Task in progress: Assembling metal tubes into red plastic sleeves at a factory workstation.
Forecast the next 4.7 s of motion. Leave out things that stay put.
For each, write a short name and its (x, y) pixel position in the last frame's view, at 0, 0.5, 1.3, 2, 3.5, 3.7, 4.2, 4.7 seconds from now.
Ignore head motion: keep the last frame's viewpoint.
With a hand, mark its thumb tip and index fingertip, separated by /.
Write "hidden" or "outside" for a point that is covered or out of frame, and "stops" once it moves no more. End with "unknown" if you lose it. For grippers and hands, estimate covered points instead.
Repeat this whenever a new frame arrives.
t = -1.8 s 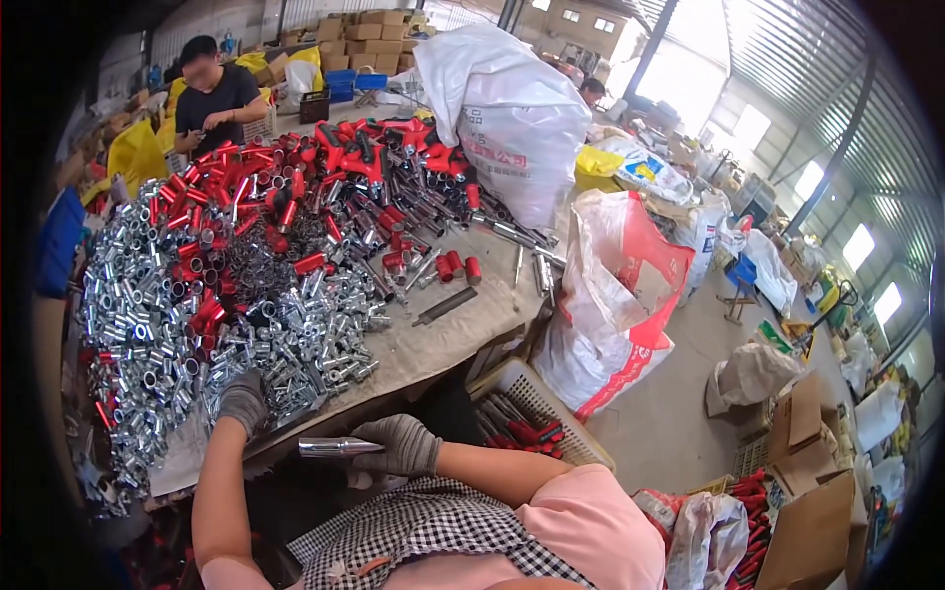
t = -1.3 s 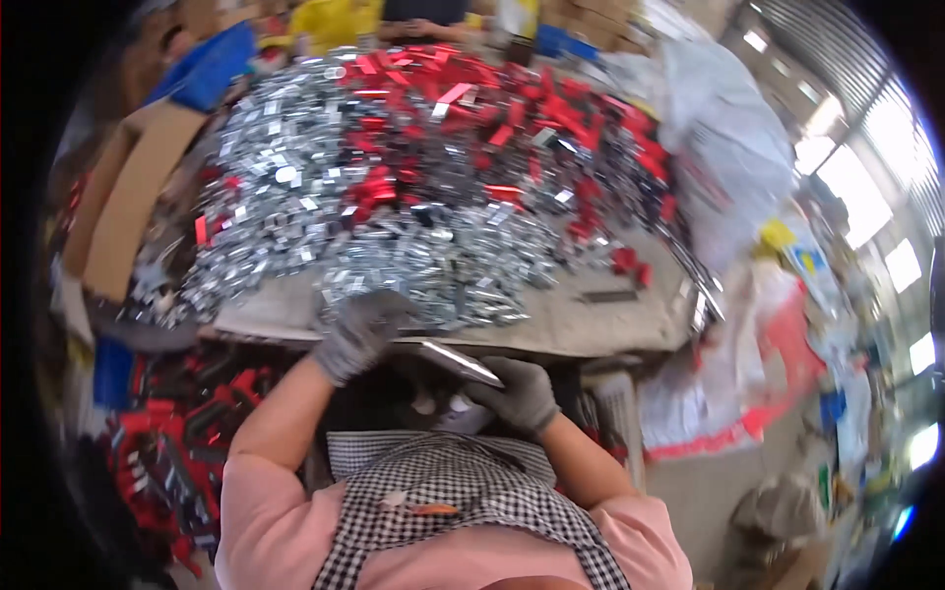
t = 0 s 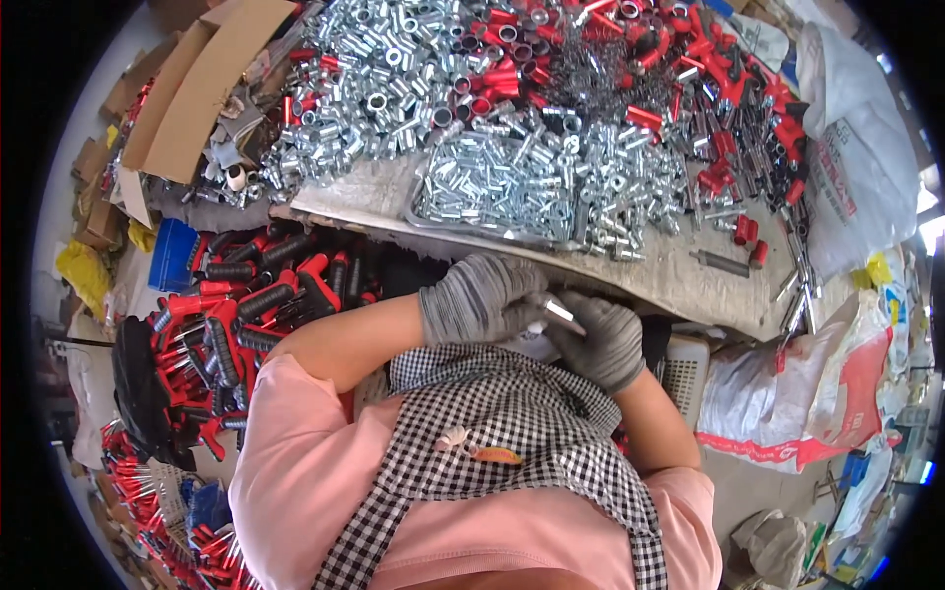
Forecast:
steel barrel tube: (560, 313) (547, 318) (634, 278) (699, 246) (556, 284) (537, 295) (545, 296) (518, 354)
red cylindrical sleeve: hidden hidden hidden hidden (521, 205) (501, 219) (541, 231) (533, 284)
left hand: (536, 316)/(534, 295) (520, 339)/(515, 298) (711, 283)/(789, 140) (563, 100)/(612, 38) (520, 225)/(520, 185) (506, 238)/(506, 189) (538, 258)/(547, 190) (528, 309)/(545, 289)
right hand: (548, 328)/(562, 296) (556, 339)/(563, 289) (720, 227)/(700, 205) (698, 259)/(687, 251) (564, 341)/(549, 314) (543, 341)/(535, 305) (533, 325)/(518, 291) (518, 361)/(507, 350)

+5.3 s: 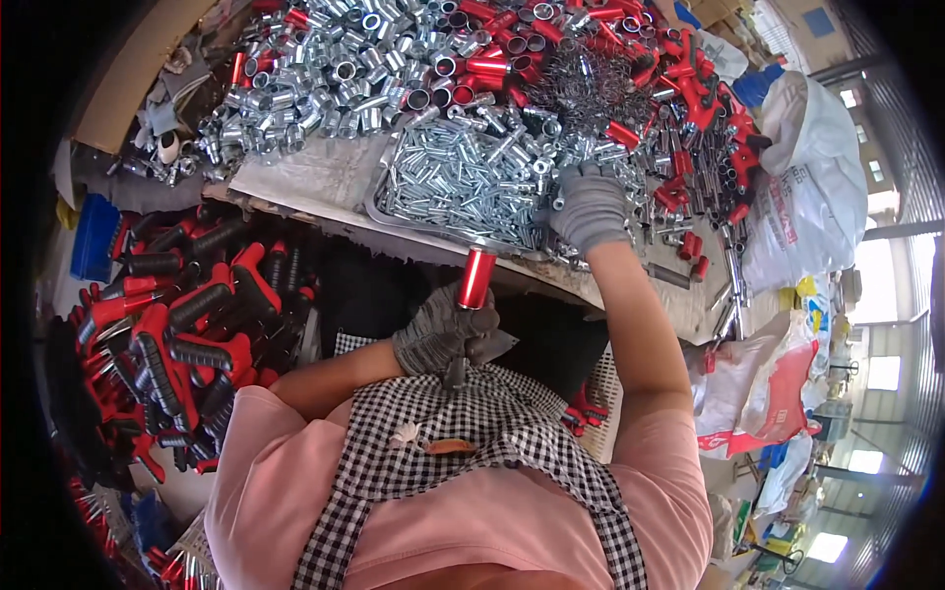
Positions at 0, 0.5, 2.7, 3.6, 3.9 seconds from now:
steel barrel tube: (459, 358) hidden hidden (407, 384) (403, 254)
red cylindrical sleeve: (475, 279) (458, 275) (462, 229) (496, 382) (511, 319)
red and black pistol-grip handle: hidden hidden (699, 176) (592, 350) (561, 374)
left hand: (495, 318)/(492, 309) (482, 312)/(470, 302) (472, 253)/(473, 213) (464, 424)/(453, 410) (476, 315)/(498, 278)
right hand: (546, 212)/(572, 177) (566, 173)/(579, 168) (707, 177)/(704, 158) (566, 393)/(543, 389) (549, 361)/(535, 342)

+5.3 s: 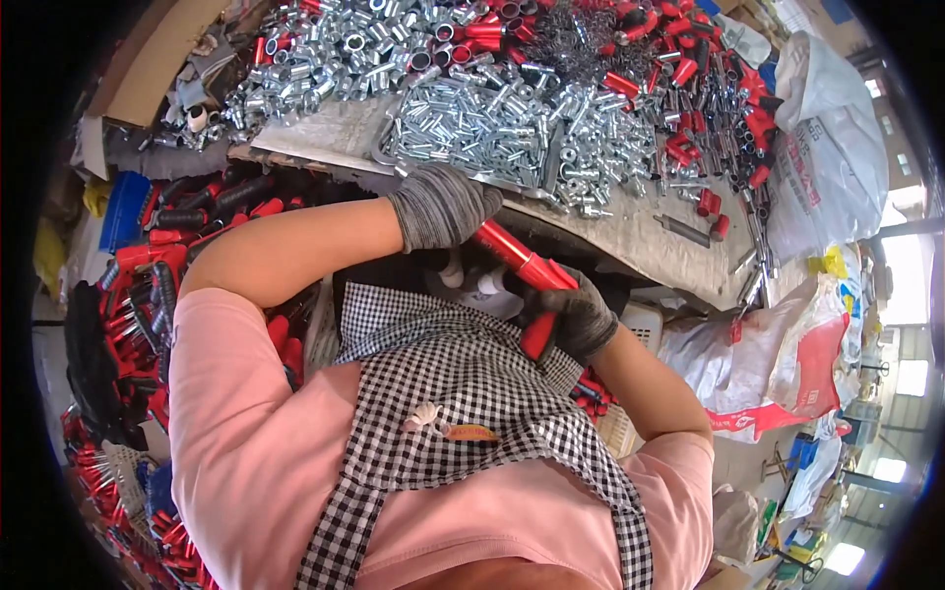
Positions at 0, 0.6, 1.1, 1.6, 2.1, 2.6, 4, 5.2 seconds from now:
steel barrel tube: hidden (454, 113) (453, 253) (493, 253) (500, 239) (491, 243) (496, 257) (478, 280)
red cylindrical sleeve: (501, 245) (479, 195) (405, 287) hidden hidden hidden hidden hidden
red and black pistol-grip handle: (546, 301) (506, 271) (384, 311) (399, 301) (418, 277) (414, 285) (404, 295) hidden
silver nozzle fitting: hidden hidden hidden (543, 245) (539, 231) (530, 232) (531, 250) (534, 263)
left hand: (466, 233)/(471, 205) (439, 114)/(423, 81) (479, 250)/(483, 255) (501, 277)/(511, 260) (507, 267)/(522, 257) (494, 259)/(507, 251) (507, 278)/(512, 269) (491, 302)/(509, 269)
right hand: (547, 307)/(522, 278) (477, 289)/(508, 215) (591, 228)/(606, 206) (557, 252)/(555, 234) (635, 191)/(645, 173) (672, 169)/(677, 173) (557, 249)/(544, 230) (535, 272)/(529, 211)

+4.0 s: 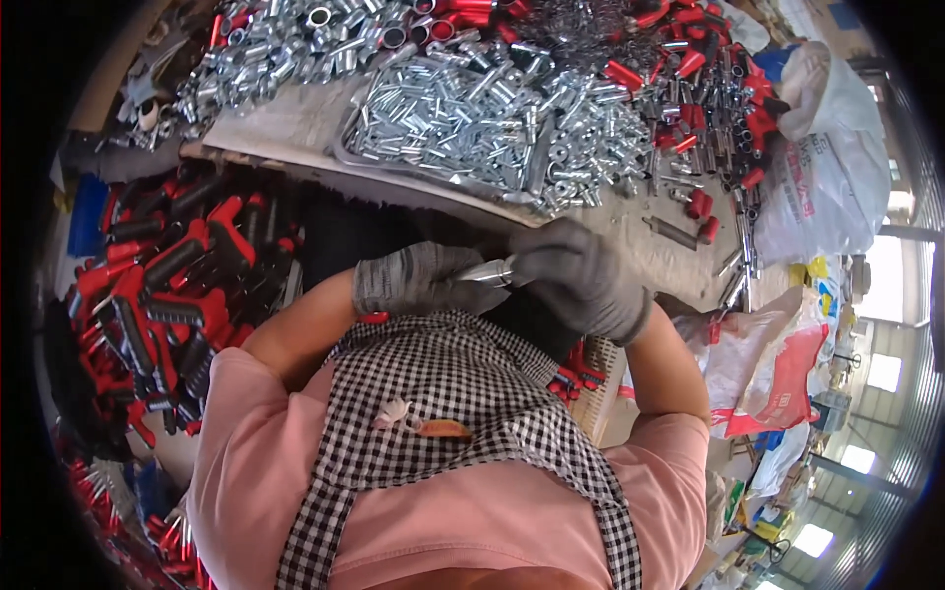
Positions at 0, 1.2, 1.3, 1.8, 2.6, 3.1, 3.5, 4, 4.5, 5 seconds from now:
steel barrel tube: (472, 274) (453, 298) (456, 299) (452, 293) (338, 221) hidden hidden hidden hidden hidden
red and black pistol-grip handle: (374, 317) hidden hidden hidden (454, 308) (507, 305) (503, 306) (480, 290) hidden hidden
silver nozzle fitting: (512, 270) (514, 286) (521, 291) (512, 282) (247, 157) hidden hidden hidden hidden hidden
left hand: (484, 302)/(489, 283) (467, 325)/(487, 284) (466, 328)/(483, 289) (472, 319)/(485, 282) (330, 192)/(357, 205) (518, 270)/(525, 269) (505, 253)/(520, 261) (481, 240)/(496, 247) (476, 272)/(479, 259) (338, 397)/(339, 364)
right hand: (540, 270)/(529, 254) (516, 298)/(512, 233) (523, 306)/(523, 235) (506, 290)/(501, 257) (473, 320)/(470, 256) (505, 299)/(497, 291) (500, 284)/(495, 281) (473, 251)/(472, 244) (450, 227)/(455, 211) (446, 238)/(448, 223)

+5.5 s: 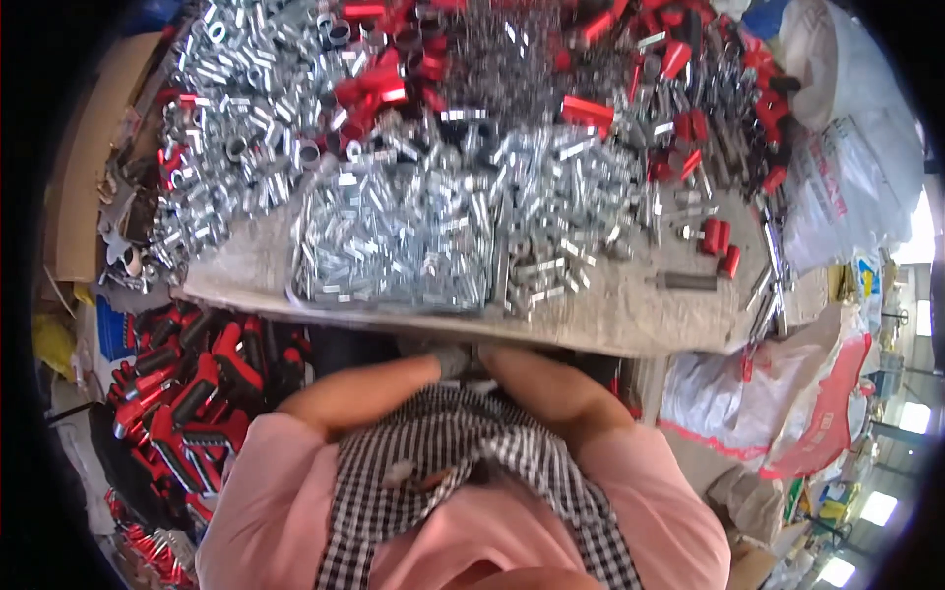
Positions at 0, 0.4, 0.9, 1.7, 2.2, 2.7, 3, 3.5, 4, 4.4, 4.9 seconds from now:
steel barrel tube: hidden hidden (457, 391) (617, 451) (593, 472) (596, 409) hidden hidden hidden hidden hidden
red cylindrical sleeve: hidden hidden (503, 417) (633, 480) (608, 484) (621, 452) hidden hidden hidden hidden hidden
red and black pistol-grip handle: hidden hidden (554, 456) (612, 493) (580, 486) (630, 487) (617, 450) hidden hidden hidden hidden
silver nozzle fitting: hidden hidden (414, 362) hidden hidden (562, 341) hidden hidden hidden hidden hidden
left hand: (477, 370)/(477, 347) (491, 375)/(490, 355) (403, 311)/(420, 339) (668, 427)/(620, 446) (669, 468)/(600, 476) (637, 331)/(610, 374) (545, 314)/(537, 319) (466, 300)/(464, 299) (456, 290)/(446, 294) (412, 317)/(406, 316) (410, 347)/(405, 341)
right hand: (431, 334)/(428, 312) (451, 356)/(448, 332) (546, 461)/(529, 417) (627, 476)/(592, 458) (600, 474)/(560, 450) (641, 493)/(629, 450) (610, 444)/(622, 423) (567, 399)/(574, 382) (674, 193)/(680, 173) (685, 242)/(690, 239) (622, 279)/(631, 253)

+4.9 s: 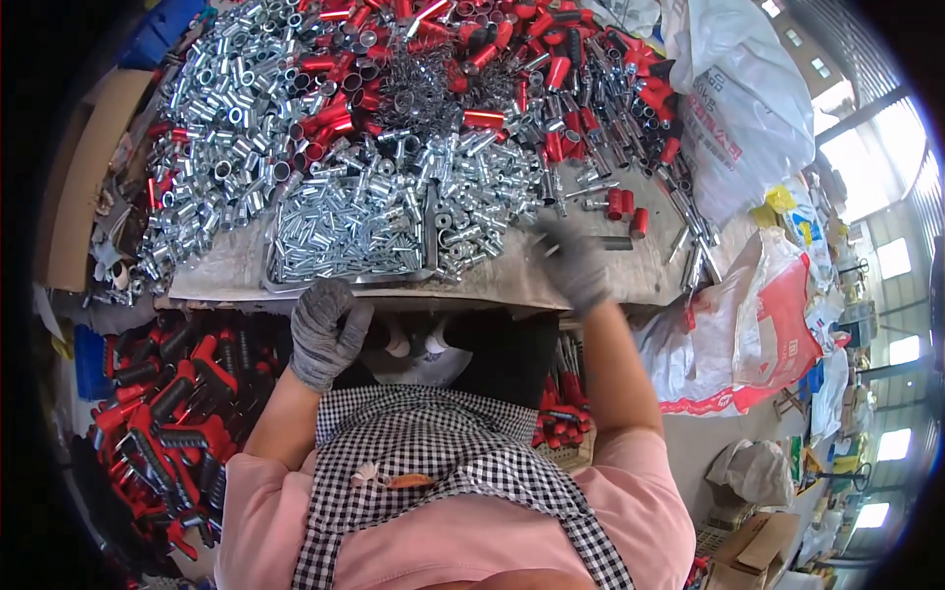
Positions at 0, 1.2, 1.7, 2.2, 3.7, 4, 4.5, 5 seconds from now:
steel barrel tube: (552, 248) (514, 345) (448, 328) (383, 309) (404, 281) (412, 286) (399, 332) (540, 248)
left hand: (363, 309)/(357, 302) (420, 346)/(415, 343) (417, 355)/(398, 348) (402, 325)/(396, 290) (268, 192)/(265, 176) (258, 174)/(254, 147) (414, 358)/(413, 325) (376, 142)/(354, 120)
right hand: (534, 244)/(539, 223) (409, 431)/(383, 408) (400, 443)/(381, 408) (397, 337)/(401, 297) (408, 319)/(402, 290) (414, 324)/(416, 295) (406, 362)/(410, 286) (549, 257)/(514, 250)

